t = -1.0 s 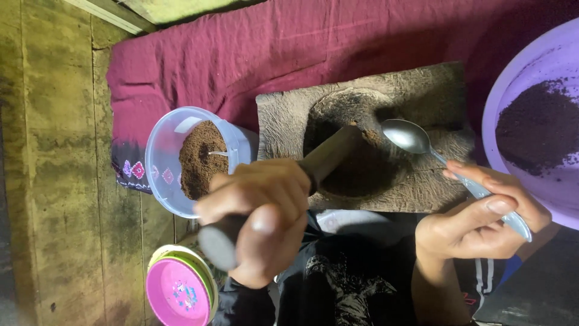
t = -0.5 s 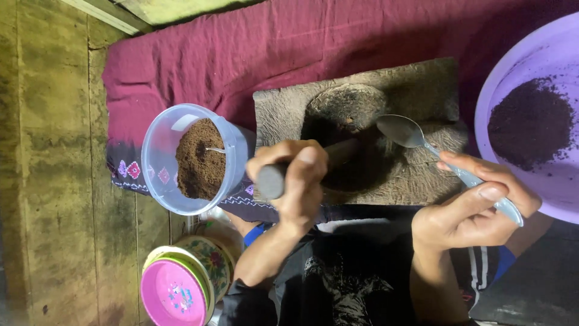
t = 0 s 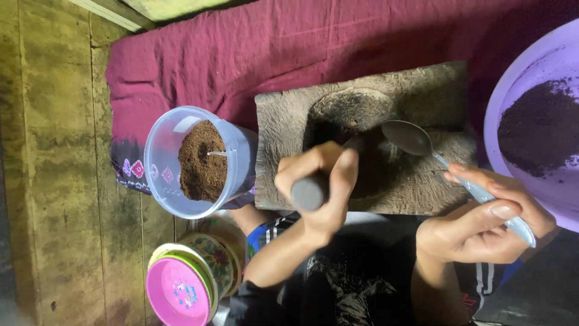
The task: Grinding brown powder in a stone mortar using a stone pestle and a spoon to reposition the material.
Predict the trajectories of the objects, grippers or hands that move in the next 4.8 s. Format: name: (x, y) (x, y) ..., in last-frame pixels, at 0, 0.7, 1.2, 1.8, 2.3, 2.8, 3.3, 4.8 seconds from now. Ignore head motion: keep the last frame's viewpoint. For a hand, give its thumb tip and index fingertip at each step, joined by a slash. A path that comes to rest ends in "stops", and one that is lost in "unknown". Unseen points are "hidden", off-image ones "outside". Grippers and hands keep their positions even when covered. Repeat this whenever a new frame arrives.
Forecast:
stone pestle: (329, 170) (296, 174) (314, 174) (320, 154) (313, 180) (263, 156) (252, 147) (236, 214)
metal spoon: (454, 171) (454, 169) (451, 170) (452, 173) (443, 169) (433, 163) (433, 169) (427, 197)
left hand: (349, 149)/(327, 186) (299, 177)/(298, 179) (317, 172)/(308, 193) (342, 153)/(308, 173) (338, 211)/(307, 209) (264, 169)/(250, 174) (242, 152)/(240, 173) (237, 227)/(229, 238)
right hand: (516, 204)/(501, 187) (515, 201)/(497, 187) (510, 199)/(497, 181) (512, 203)/(493, 184) (497, 170)/(485, 159) (496, 159)/(479, 156) (494, 170)/(480, 172) (464, 226)/(459, 211)

